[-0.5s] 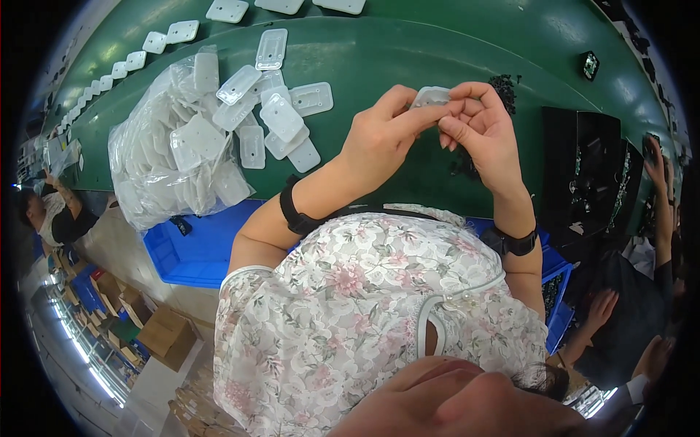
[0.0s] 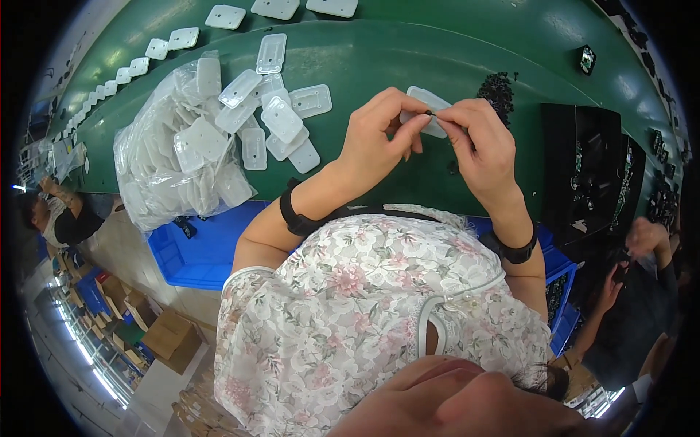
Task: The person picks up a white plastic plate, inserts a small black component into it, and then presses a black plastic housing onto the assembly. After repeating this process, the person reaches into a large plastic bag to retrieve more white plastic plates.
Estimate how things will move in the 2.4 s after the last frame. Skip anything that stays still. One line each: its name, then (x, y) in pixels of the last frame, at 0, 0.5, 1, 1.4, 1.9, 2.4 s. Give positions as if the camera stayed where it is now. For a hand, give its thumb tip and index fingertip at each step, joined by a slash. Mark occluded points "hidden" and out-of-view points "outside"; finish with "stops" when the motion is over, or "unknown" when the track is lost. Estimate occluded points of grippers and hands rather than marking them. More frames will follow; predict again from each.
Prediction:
white plastic plate: (429, 111) (432, 102) (426, 112) (425, 124) (364, 88) (375, 82)
small black component: (430, 113) (424, 105) (426, 117) (417, 123) (363, 81) (377, 76)
left hand: (423, 121)/(425, 112) (418, 111)/(417, 105) (419, 117)/(417, 117) (412, 126)/(419, 118) (358, 63)/(355, 50) (381, 101)/(372, 62)
right hand: (445, 118)/(446, 110) (436, 113)/(440, 110) (442, 115)/(456, 103) (426, 130)/(445, 125) (581, 177)/(576, 141) (574, 177)/(581, 166)

